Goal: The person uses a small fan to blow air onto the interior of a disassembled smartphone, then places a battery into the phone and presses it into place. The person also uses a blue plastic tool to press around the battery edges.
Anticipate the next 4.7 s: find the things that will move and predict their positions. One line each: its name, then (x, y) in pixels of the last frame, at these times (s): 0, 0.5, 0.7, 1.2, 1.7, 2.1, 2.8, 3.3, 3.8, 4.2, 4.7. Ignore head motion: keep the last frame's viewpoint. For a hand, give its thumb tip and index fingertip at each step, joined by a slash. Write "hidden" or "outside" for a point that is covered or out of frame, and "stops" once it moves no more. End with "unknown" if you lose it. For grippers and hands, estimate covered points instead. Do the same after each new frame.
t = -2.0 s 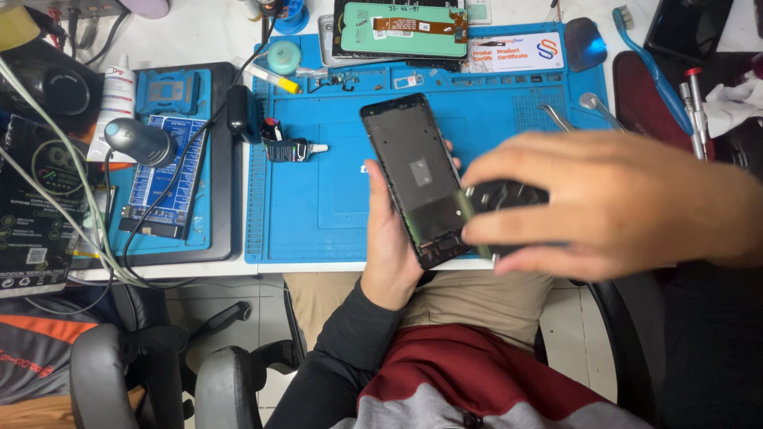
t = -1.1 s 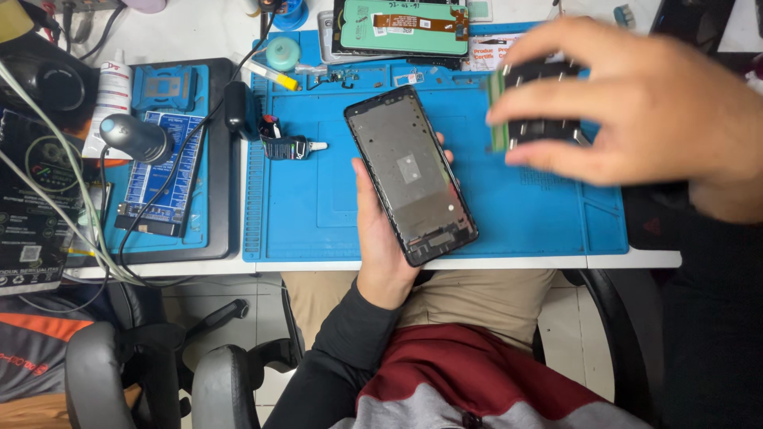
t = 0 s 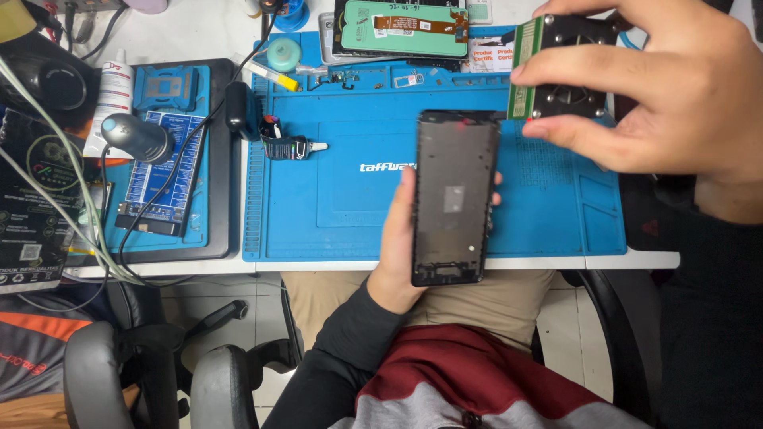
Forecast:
disassembled black smartphone: (454, 197) (400, 172) (403, 173) (475, 221) (427, 190) (402, 180) (479, 212) (417, 191) (413, 183) (484, 241) (443, 204)
small black fan with green circuit board: (563, 68) (524, 184) (500, 237) (518, 160) (543, 99) (515, 192) (530, 147) (544, 92) (502, 224) (506, 195) (556, 84)
left hand: (403, 166)/(477, 157) (336, 165)/(399, 119) (345, 169)/(403, 124) (444, 184)/(482, 158) (373, 165)/(448, 144) (340, 167)/(407, 133) (437, 180)/(480, 152) (359, 166)/(440, 142) (354, 171)/(420, 135) (446, 188)/(481, 162) (390, 173)/(469, 160)
right hand: (537, 136)/(529, 77) (518, 240)/(495, 203) (508, 292)/(477, 262) (500, 213)/(485, 175) (514, 162)/(505, 110) (516, 247)/(490, 213) (507, 209)/(490, 160) (524, 160)/(514, 106) (507, 281)/(477, 247) (499, 254)/(481, 212) (533, 148)/(527, 96)

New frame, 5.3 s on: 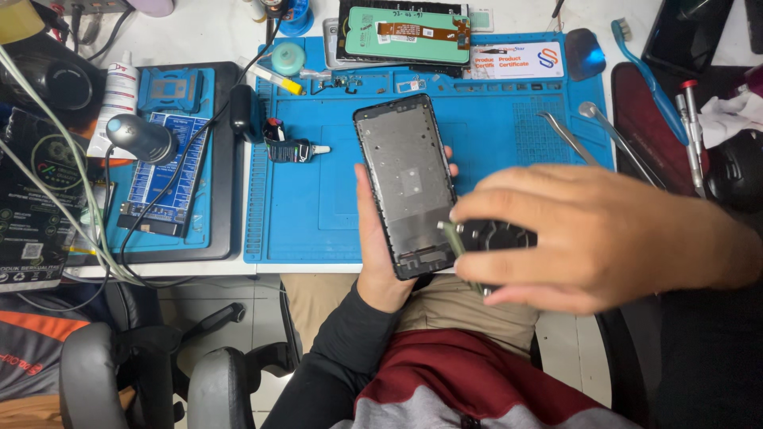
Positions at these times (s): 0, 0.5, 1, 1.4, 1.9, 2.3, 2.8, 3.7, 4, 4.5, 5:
disassembled black smartphone: (409, 185) (479, 237) (430, 200) (394, 184) (479, 206) (470, 218) (399, 182) (471, 216) (417, 193) (458, 192) (459, 208)
small black fan with green circuit board: (492, 251) (512, 190) (544, 111) (492, 218) (497, 240) (556, 125) (505, 205) (554, 107) (528, 157) (501, 248) (541, 90)
left hand: (355, 167)/(423, 140) (448, 187)/(485, 161) (375, 169)/(455, 154) (337, 168)/(410, 140) (441, 186)/(468, 154) (421, 186)/(483, 163) (336, 170)/(408, 138) (418, 189)/(480, 163) (357, 170)/(439, 149) (418, 184)/(441, 146) (410, 177)/(477, 167)
right hand: (496, 308)/(471, 272) (501, 249)/(482, 208) (518, 172)/(509, 123) (489, 270)/(469, 236) (492, 296)/(470, 259) (520, 185)/(514, 134) (496, 263)/(472, 227) (523, 168)/(515, 114) (520, 220)/(495, 175) (502, 303)/(479, 269) (516, 161)/(508, 104)

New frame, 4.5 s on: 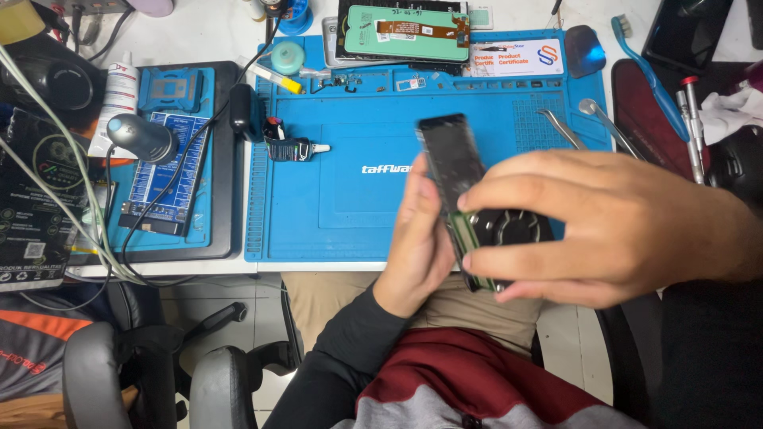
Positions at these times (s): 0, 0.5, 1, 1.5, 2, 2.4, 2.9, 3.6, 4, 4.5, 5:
disassembled black smartphone: (459, 191) (461, 208) (416, 182) (486, 217) (410, 183) (435, 193) (478, 222) (409, 181) (472, 203) (472, 211) (418, 180)
small black fan with green circuit board: (503, 247) (544, 88) (487, 237) (522, 153) (518, 157) (484, 251) (525, 166) (492, 220) (498, 222) (545, 99) (497, 211)
left hand: (420, 183)/(443, 145) (411, 176)/(479, 166) (361, 168)/(423, 143) (448, 184)/(485, 158) (360, 157)/(427, 136) (385, 172)/(453, 158) (448, 188)/(489, 170) (355, 165)/(429, 145) (427, 185)/(458, 151) (422, 188)/(474, 156) (361, 170)/(435, 143)
right hand: (504, 302)/(480, 268) (518, 160)/(511, 103) (491, 294)/(464, 262) (503, 218)/(487, 169) (503, 214)/(482, 177) (486, 306)/(459, 272) (509, 223)/(495, 182) (492, 273)/(467, 240) (497, 277)/(470, 242) (519, 167)/(513, 109) (496, 262)/(474, 231)

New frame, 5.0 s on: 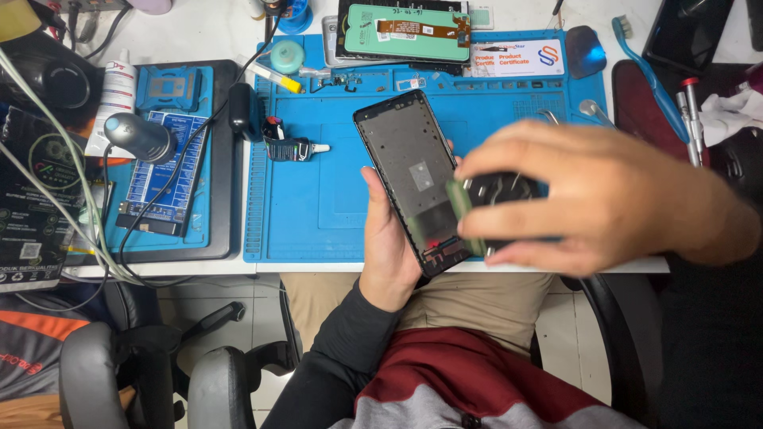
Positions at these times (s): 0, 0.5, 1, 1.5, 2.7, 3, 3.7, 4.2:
disassembled black smartphone: (417, 180) (486, 232) (431, 189) (442, 184) (450, 189) (469, 191) (452, 193) (471, 197)
small black fan with green circuit board: (497, 211) (516, 180) (537, 113) (470, 269) (503, 219) (479, 246) (545, 109) (475, 269)
left hand: (361, 170)/(435, 143) (447, 193)/(481, 162) (377, 160)/(455, 141) (391, 159)/(463, 143) (404, 164)/(456, 154) (423, 170)/(479, 174) (406, 165)/(472, 155) (427, 174)/(490, 178)
right hand: (496, 262)/(474, 231) (502, 236)/(486, 197) (523, 174)/(509, 128) (479, 311)/(441, 308) (501, 275)/(481, 236) (484, 313)/(456, 269) (518, 157)/(512, 115) (468, 303)/(455, 296)

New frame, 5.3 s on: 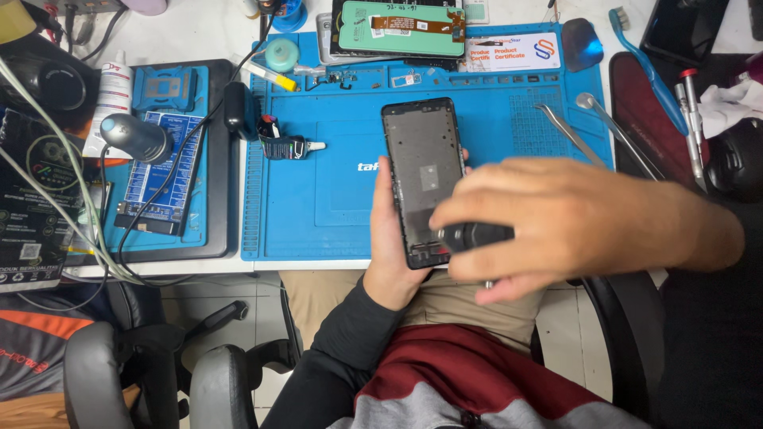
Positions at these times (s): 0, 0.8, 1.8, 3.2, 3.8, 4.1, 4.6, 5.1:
disassembled black smartphone: (428, 181) (458, 198) (479, 208) (443, 193) (481, 209) (487, 215) (414, 179) (486, 210)
small black fan with green circuit board: (480, 247) (537, 91) (540, 95) (546, 73) (478, 243) (519, 116) (516, 161) (501, 209)
left hand: (379, 157)/(445, 143) (411, 167)/(478, 159) (434, 179)/(494, 171) (394, 165)/(464, 153) (440, 183)/(474, 173) (446, 186)/(502, 182) (360, 157)/(428, 137) (449, 185)/(477, 162)
right hand: (484, 304)/(459, 269) (507, 158)/(499, 110) (516, 171)/(500, 110) (520, 143)/(513, 89) (473, 303)/(458, 259) (498, 182)/(487, 131) (503, 225)/(491, 184) (497, 271)/(479, 228)

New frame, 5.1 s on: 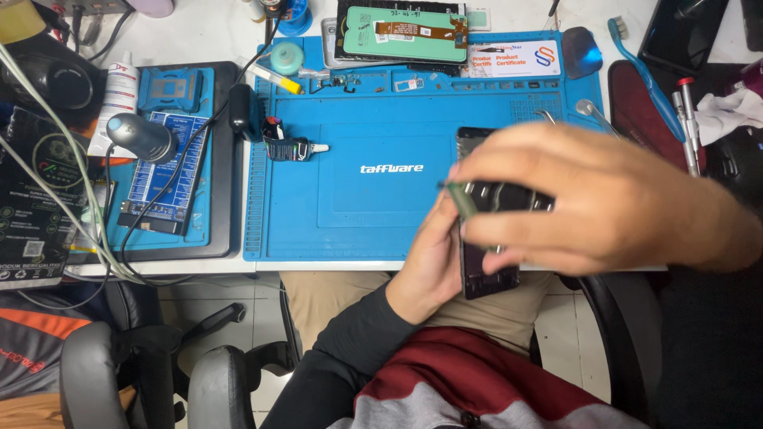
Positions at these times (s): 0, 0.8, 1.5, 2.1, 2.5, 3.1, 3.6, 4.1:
disassembled black smartphone: (488, 212) (428, 185) (487, 213) (453, 194) (453, 187) (493, 214) (437, 186) (438, 184)
small black fan with green circuit board: (503, 211) (533, 172) (495, 211) (568, 97) (498, 259) (525, 123) (553, 134) (511, 238)
left hand: (451, 186)/(478, 164) (378, 160)/(448, 141) (445, 190)/(492, 187) (403, 168)/(471, 157) (403, 164)/(472, 156) (448, 188)/(496, 173) (383, 162)/(454, 142) (383, 163)/(453, 146)
right hand: (499, 273)/(481, 230) (528, 230)/(508, 190) (492, 271)/(478, 229) (552, 165)/(537, 115) (515, 322)/(496, 284) (509, 189)/(492, 139) (535, 199)/(522, 167) (525, 294)/(504, 270)

